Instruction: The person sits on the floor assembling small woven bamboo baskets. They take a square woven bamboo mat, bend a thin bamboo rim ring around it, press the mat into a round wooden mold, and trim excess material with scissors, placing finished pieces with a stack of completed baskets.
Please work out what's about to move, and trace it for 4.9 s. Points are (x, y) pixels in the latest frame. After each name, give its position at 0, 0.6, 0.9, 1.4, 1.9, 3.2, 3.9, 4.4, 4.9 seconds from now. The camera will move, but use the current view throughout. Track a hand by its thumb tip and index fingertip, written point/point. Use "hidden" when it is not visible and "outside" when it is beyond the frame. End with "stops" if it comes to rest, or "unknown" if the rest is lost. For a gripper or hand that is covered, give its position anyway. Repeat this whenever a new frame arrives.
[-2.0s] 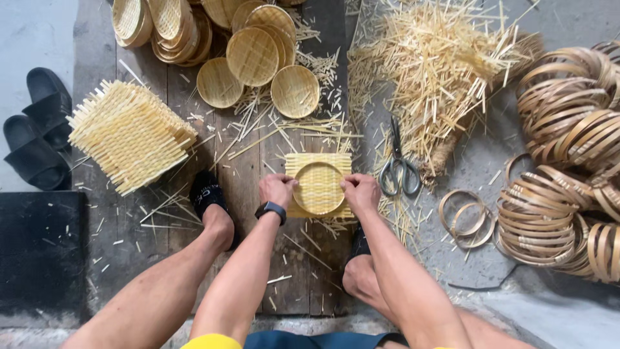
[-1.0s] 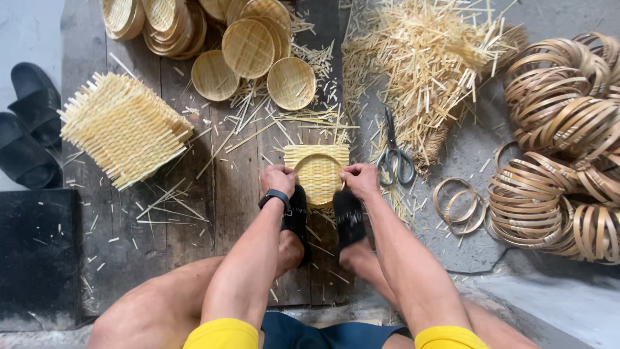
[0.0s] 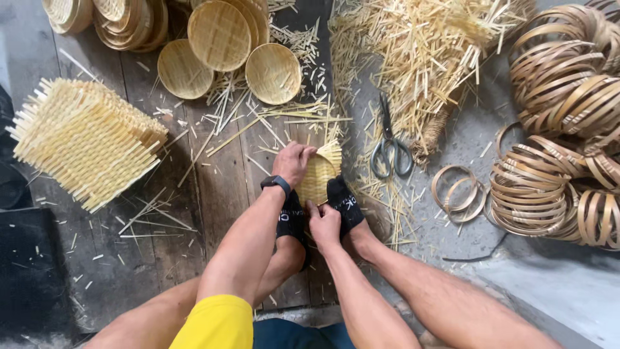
woven bamboo mat: (317, 176) (312, 175) (312, 165) (292, 159) (301, 161) (308, 160) (310, 161) (313, 164) (305, 164)
thin bamboo rim ring: (315, 179) (313, 177) (311, 167) (292, 163) (300, 163) (308, 163) (309, 163) (312, 166) (305, 166)
round wooden mold: hidden hidden hidden (293, 167) (303, 165) (311, 165) (312, 164) (315, 167) (309, 167)
large metal scissors: (389, 142) (389, 142) (389, 142) (378, 136) (376, 166) (354, 176) (349, 164) stops
left hand: (310, 147)/(312, 149) (311, 143)/(307, 145) (308, 157)/(308, 141) (302, 181)/(282, 159) (316, 181)/(317, 157) (325, 174)/(297, 148) (318, 182)/(313, 148) (315, 185)/(320, 153) (308, 186)/(319, 160)
right hand: (309, 202)/(313, 213) (324, 157)/(332, 164) (419, 138)/(429, 133) (371, 161)/(386, 145) (361, 180)/(367, 183) (363, 184)/(372, 177) (361, 172)/(371, 164) (361, 173)/(369, 163) (359, 168)/(369, 162)

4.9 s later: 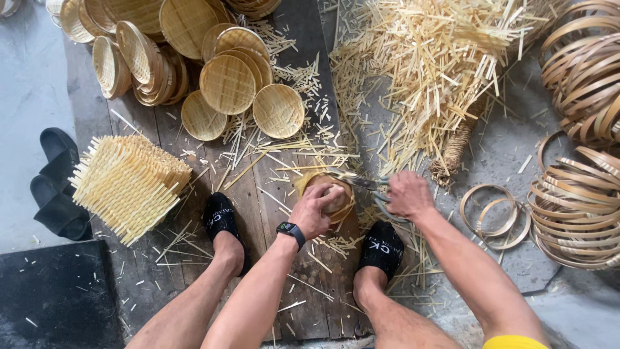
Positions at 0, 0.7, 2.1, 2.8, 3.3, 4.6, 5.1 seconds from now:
woven bamboo mat: (325, 195) (324, 191) (330, 199) (327, 197) (335, 204) (330, 198) (334, 199)
large metal scissors: (373, 188) (373, 188) (375, 187) (374, 187) (407, 174) stops
left hand: (331, 216)/(340, 190) (340, 210)/(341, 192) (322, 210)/(337, 185) (335, 216)/(344, 196) (321, 184)/(320, 179) (312, 202)/(314, 197) (323, 186)/(327, 183)
right hand: (388, 194)/(400, 187) (383, 194)/(396, 183) (382, 198)/(398, 185) (395, 192)/(404, 193) (371, 202)/(376, 188) (354, 197)/(353, 203) (335, 208)/(343, 204)

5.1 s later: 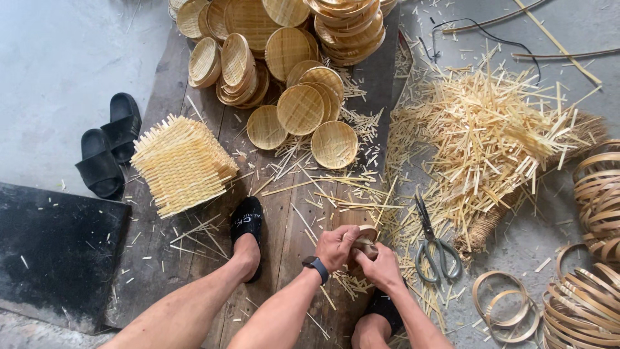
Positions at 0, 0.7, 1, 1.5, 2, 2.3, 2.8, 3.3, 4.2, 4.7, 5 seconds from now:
woven bamboo mat: (356, 244) (312, 78) (294, 69) stops
thin bamboo rim ring: (356, 244) (312, 78) (294, 69) stops
round wooden mold: (363, 247) (380, 255) (373, 253) (349, 239) (345, 231) (345, 231) hidden hidden hidden hidden hidden
woven bamboo mat: hidden hidden hidden (178, 164) (176, 163) (178, 158) (343, 238) stops
thin bamboo rim ring: (512, 315) (512, 315) (512, 315) (512, 315) (512, 315) (512, 315) (512, 315) (512, 315) (517, 320) outside outside
left hand: (355, 229)/(357, 227) (267, 87)/(289, 92) (347, 189)/(347, 196) (327, 226)/(327, 217) (227, 203)/(190, 152) (196, 184)/(191, 175) (350, 276)/(363, 262) (321, 233)/(316, 228) (301, 220)/(285, 202) (412, 267)/(416, 266) (365, 218)/(356, 265)
right hand: (356, 253)/(363, 252) (390, 256)/(382, 262) (382, 255)/(374, 252) (366, 241)/(363, 236) (372, 249)/(367, 242) (383, 256)/(375, 251) (374, 247)/(369, 240) (366, 243)/(370, 239) (484, 320)/(490, 319) (439, 281)/(444, 272) (372, 267)/(380, 270)

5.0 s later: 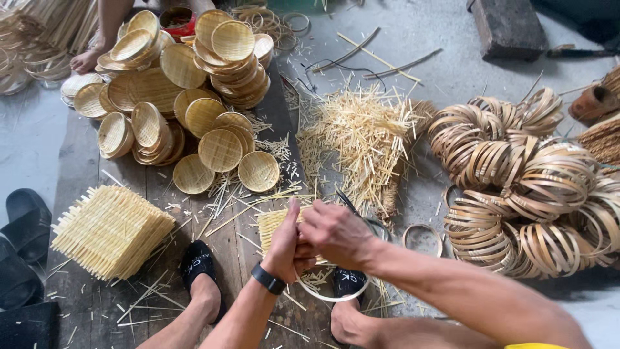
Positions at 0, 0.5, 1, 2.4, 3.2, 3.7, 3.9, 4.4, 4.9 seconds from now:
woven bamboo mat: (279, 231) (279, 231) (279, 231) (279, 231) (279, 231) (279, 231) (279, 231) (296, 233) (297, 236)
thin bamboo rim ring: (334, 267) (281, 218) (284, 232) (288, 236) (287, 238) (288, 236) (288, 236) (292, 234) (295, 237)
left hand: (290, 200)/(296, 237) (245, 196)/(259, 203) (271, 206)/(266, 219) (268, 242)/(267, 240) (269, 241)/(265, 239) (272, 236)/(269, 237) (272, 237)/(270, 239) (293, 220)/(292, 217) (293, 224)/(294, 219)
right hand: (306, 232)/(312, 231) (321, 188)/(305, 192) (311, 199)/(323, 220) (313, 233)/(314, 228) (314, 230)/(314, 228) (315, 231)/(318, 227) (313, 232)/(316, 227) (296, 267)/(297, 279) (295, 269)/(296, 276)

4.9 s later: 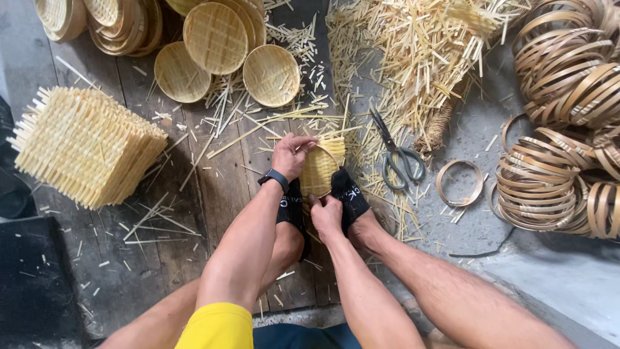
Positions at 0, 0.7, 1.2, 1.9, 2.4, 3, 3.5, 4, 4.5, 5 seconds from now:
large metal scissors: (394, 151) (394, 151) (394, 151) (394, 151) (387, 148) (382, 174) (372, 179) (371, 172) (365, 168) (367, 167)
woven bamboo mat: (321, 169) (316, 172) (308, 172) (324, 163) (309, 164) (309, 161) (312, 159) (319, 159) (320, 163) (316, 165)
thin bamboo rim ring: (318, 172) (316, 173) (309, 173) (322, 161) (308, 167) (307, 163) (310, 162) (317, 162) (318, 166) (314, 166)
left hand: (312, 145)/(314, 139) (315, 143)/(312, 141) (287, 159)/(282, 155) (321, 155)/(316, 135) (311, 190)/(296, 167) (304, 180)/(315, 152) (321, 180)/(315, 158) (327, 184)/(311, 153) (335, 182)/(309, 154) (326, 177)/(298, 153)
right hand: (311, 194)/(311, 200) (330, 154)/(336, 166) (292, 148)/(301, 150) (454, 124)/(462, 123) (388, 173)/(401, 154) (366, 187)/(367, 196) (361, 196)/(374, 199) (383, 182)/(390, 174) (378, 168)/(383, 165) (379, 173)/(387, 166)

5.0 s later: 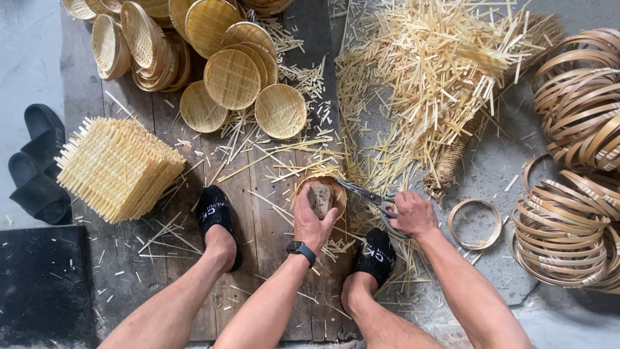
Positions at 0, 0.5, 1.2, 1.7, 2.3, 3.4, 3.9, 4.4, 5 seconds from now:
round wooden mold: (321, 199) (325, 201) (324, 208) (325, 207) (321, 206) (326, 211) (324, 213) (325, 215) (327, 227)
large metal scissors: (378, 201) (375, 199) (370, 206) (370, 205) (368, 201) (361, 202) (357, 199) (362, 200) (397, 188)
woven bamboo mat: (321, 197) (323, 200) (322, 206) (323, 206) (321, 203) (325, 210) (323, 212) (323, 213) (332, 214)
thin bamboo rim ring: (321, 198) (323, 200) (322, 206) (323, 206) (321, 204) (325, 210) (323, 212) (323, 213) (332, 214)
left hand: (332, 209)/(305, 184) (322, 218)/(323, 186) (317, 222)/(333, 199) (336, 226)/(339, 204) (336, 222)/(320, 192) (330, 226)/(328, 195) (319, 229)/(330, 199) (314, 229)/(337, 211) (323, 200)/(324, 194)
right hand: (391, 208)/(399, 200) (386, 209)/(398, 200) (382, 214)/(391, 206) (388, 210)/(390, 206) (382, 212)/(391, 200) (374, 213)/(386, 202) (373, 211)/(385, 200) (379, 206)/(386, 202) (345, 217)/(345, 206)

